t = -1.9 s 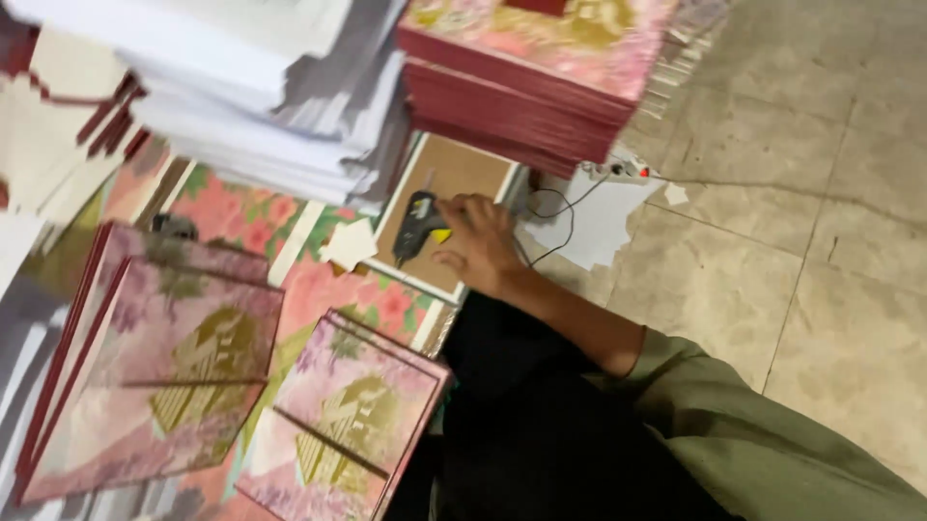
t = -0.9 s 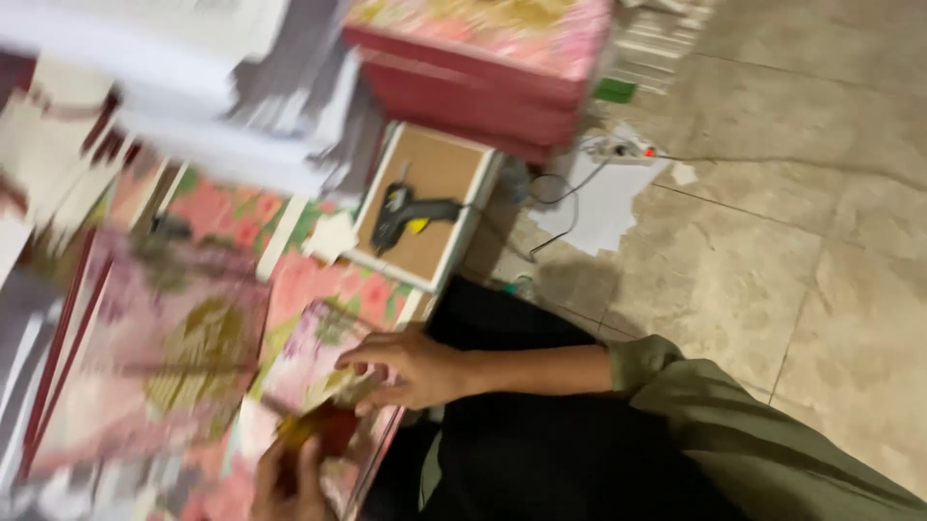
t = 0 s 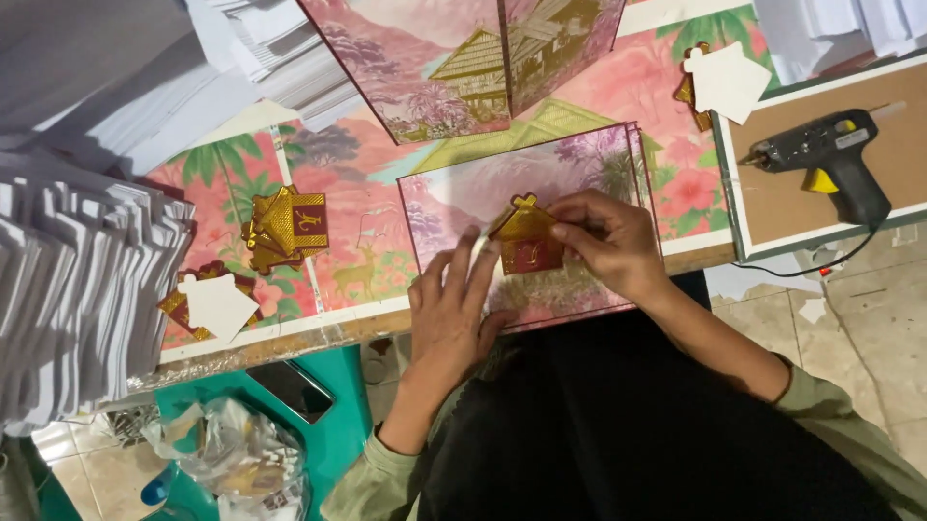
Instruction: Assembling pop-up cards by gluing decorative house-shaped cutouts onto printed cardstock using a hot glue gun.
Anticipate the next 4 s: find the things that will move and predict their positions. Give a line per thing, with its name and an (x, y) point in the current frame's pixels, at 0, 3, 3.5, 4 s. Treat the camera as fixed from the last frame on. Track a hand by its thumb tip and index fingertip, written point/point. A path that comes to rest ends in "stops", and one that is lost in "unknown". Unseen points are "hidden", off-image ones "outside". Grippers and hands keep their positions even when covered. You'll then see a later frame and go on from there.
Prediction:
right hand: (552, 226)/(548, 208) outside unknown

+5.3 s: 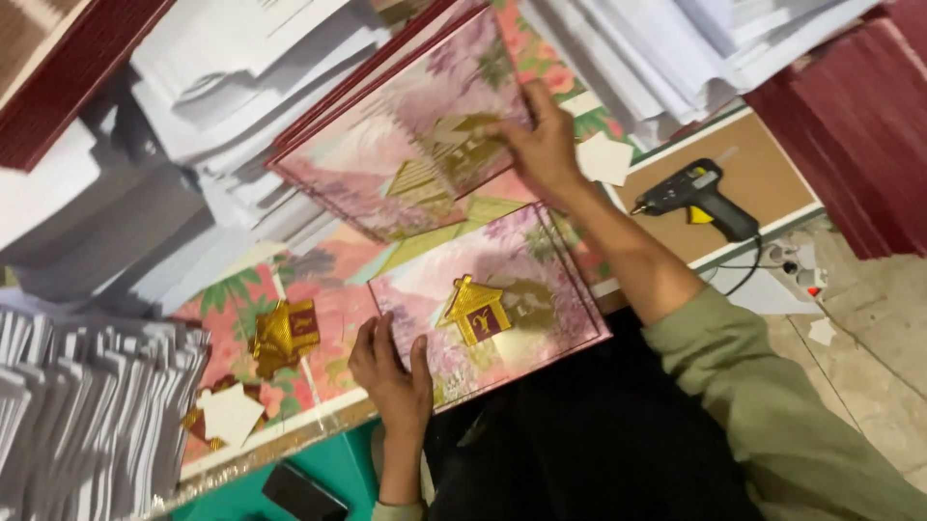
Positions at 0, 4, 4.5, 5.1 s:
black hot glue gun: (695, 191) (695, 191) (678, 188) (512, 254)
pink printed folding card: (413, 137) (463, 282) (496, 310) (480, 301)
left hand: (419, 340)/(389, 318) (408, 244)/(384, 257) (491, 338)/(446, 300) (515, 376)/(506, 349)
right hand: (486, 123)/(509, 111) outside (670, 219)/(710, 188) (531, 275)/(533, 230)

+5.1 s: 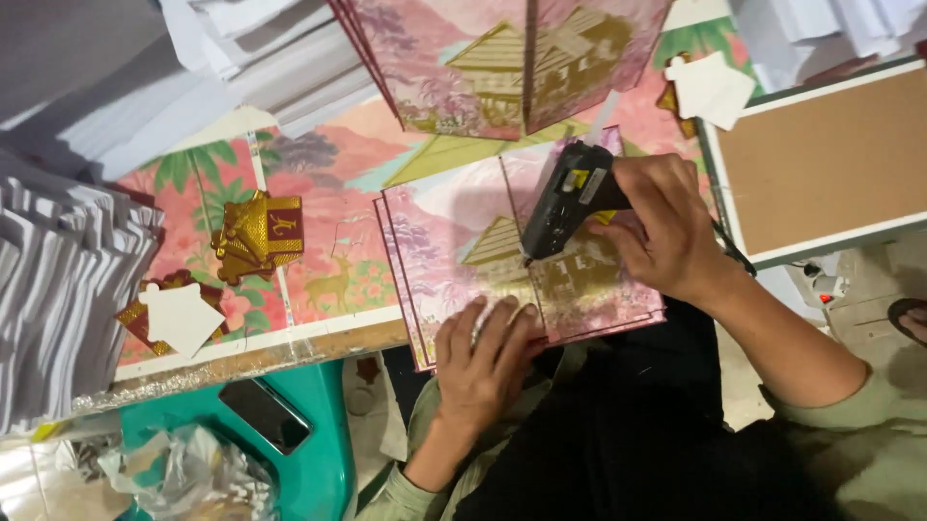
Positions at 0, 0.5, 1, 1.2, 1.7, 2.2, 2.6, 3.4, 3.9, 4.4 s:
black hot glue gun: (572, 192) (530, 187) (565, 157) (738, 114) (763, 137) (765, 137) stops
gold house-shaped cutout: hidden hidden hidden hidden (260, 220) (276, 215) (436, 274) (538, 228) (522, 248) (519, 246)
left hand: (540, 342)/(534, 309) (542, 329)/(532, 314) (448, 312)/(429, 292) (291, 238)/(232, 236) (286, 237)/(205, 216) (262, 218)/(235, 217) (414, 253)/(400, 272) (516, 315)/(464, 238) (513, 321)/(506, 259) (511, 320)/(515, 261)
right hand: (587, 225)/(608, 167) (561, 193)/(568, 171) (616, 163)/(619, 147) (722, 160)/(779, 116) (733, 185)/(820, 129) (734, 187)/(805, 138) (572, 278)/(581, 200) (562, 211)/(555, 195) (541, 232)/(535, 222) (538, 231)/(532, 221)

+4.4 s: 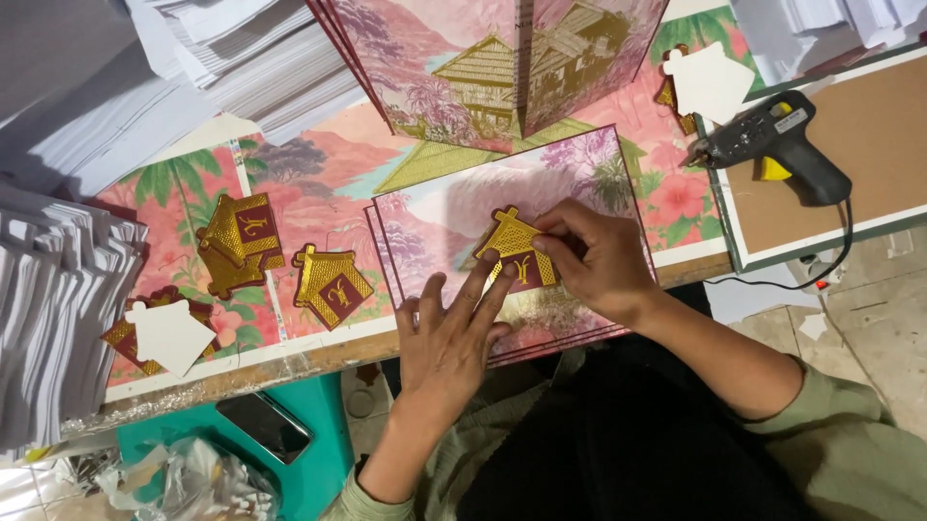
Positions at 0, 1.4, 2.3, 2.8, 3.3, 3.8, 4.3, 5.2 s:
black hot glue gun: (772, 135) (772, 135) (535, 240) (550, 202) (760, 148) stops
gold house-shaped cutout: (332, 287) (332, 287) (332, 287) (332, 287) (344, 287) (464, 330) (543, 254) (527, 273)
pink printed folding card: (507, 61) (524, 274) (517, 261) stops
left hand: (510, 329)/(512, 269) (524, 403)/(489, 344) (526, 356)/(526, 344) (522, 370)/(509, 346) (358, 301)/(310, 302) (448, 339)/(409, 346) (467, 319)/(399, 273) (564, 391)/(522, 290)
right hand: (534, 237)/(528, 227) (668, 238)/(661, 216) (559, 247)/(559, 207) (583, 210)/(585, 174) (745, 186)/(801, 132) (527, 327)/(547, 270) (567, 241)/(573, 222) (539, 259)/(543, 255)

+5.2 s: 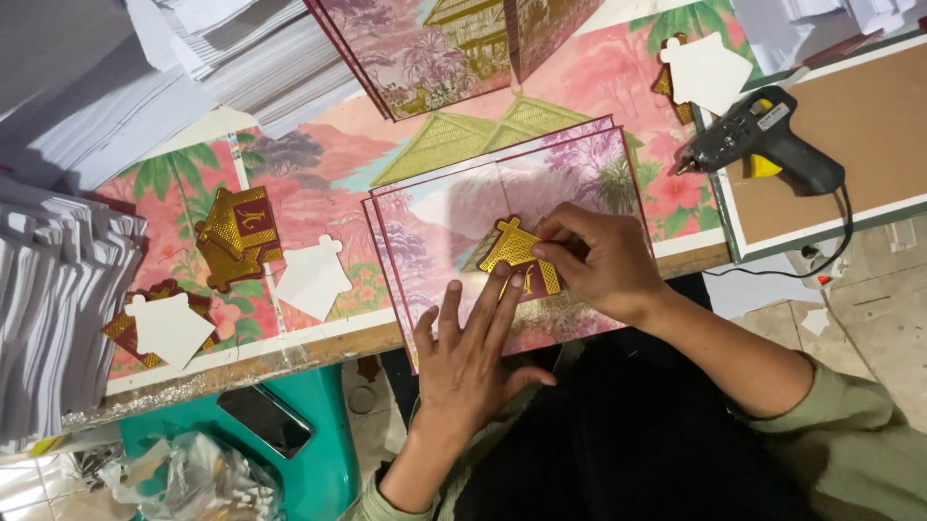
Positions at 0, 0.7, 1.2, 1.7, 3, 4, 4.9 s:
black hot glue gun: (758, 132) (758, 132) (758, 132) (751, 123) (656, 126) (795, 137) (795, 137)
gold house-shaped cutout: (313, 278) (313, 278) (313, 278) (313, 278) (313, 278) (501, 301) (561, 207)
gold house-shaped cutout: hidden hidden hidden hidden hidden (492, 308) (369, 261)
pink printed folding card: (471, 46) (501, 10) (507, 246) (525, 259) stops
left hand: (560, 381)/(517, 279) (435, 326)/(348, 275) (528, 409)/(473, 341) (531, 366)/(519, 328) (411, 317)/(356, 289) (483, 327)/(462, 339) (352, 296)/(339, 280)
right hand: (533, 249)/(537, 245) outside (641, 242)/(644, 203) (745, 173)/(793, 129) (685, 155)/(713, 108) (529, 313)/(536, 292) (591, 202)/(589, 201)

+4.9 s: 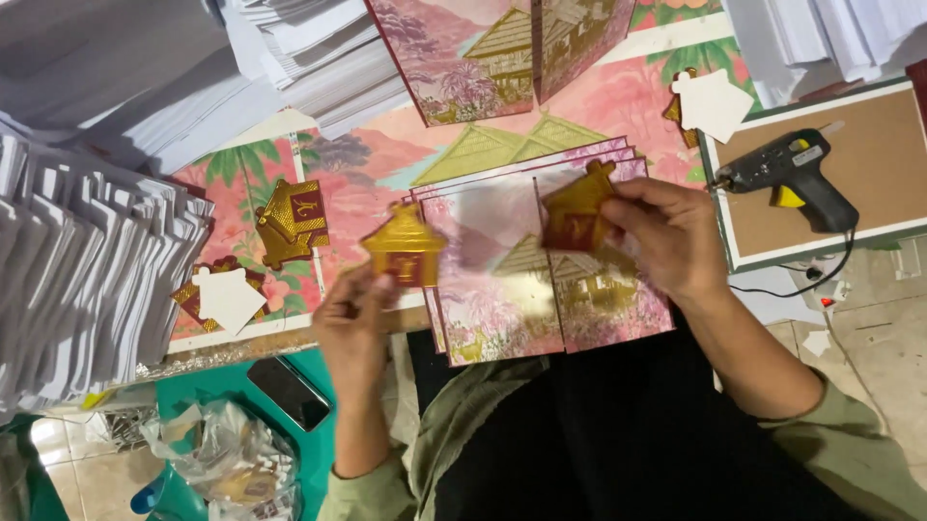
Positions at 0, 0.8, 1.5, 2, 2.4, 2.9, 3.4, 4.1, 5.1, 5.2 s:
black hot glue gun: (789, 168) (789, 168) (789, 168) (789, 168) (789, 168) (760, 181) (559, 236) (588, 187) (782, 152) (782, 152)
gold house-shaped cutout: (579, 211) (546, 267) (550, 270) (548, 274) hidden hidden hidden hidden hidden hidden
gold house-shaped cutout: (404, 249) (372, 257) (372, 257) (372, 257) (372, 257) (372, 257) (372, 257) (373, 256) (569, 244) (564, 254)
pink printed folding card: (514, 51) (514, 51) (503, 29) (532, 140) (558, 238) (539, 250) stops
left hand: (393, 277)/(382, 262) (562, 359)/(543, 275) (555, 368)/(544, 277) (544, 345)/(493, 275) (554, 377)/(536, 309) (536, 333)/(543, 320) (533, 347)/(538, 326) (420, 280)/(368, 250) (538, 316)/(496, 250) (535, 328)/(492, 250)
right hand: (607, 209)/(604, 207) (560, 257)/(560, 246) outside unknown

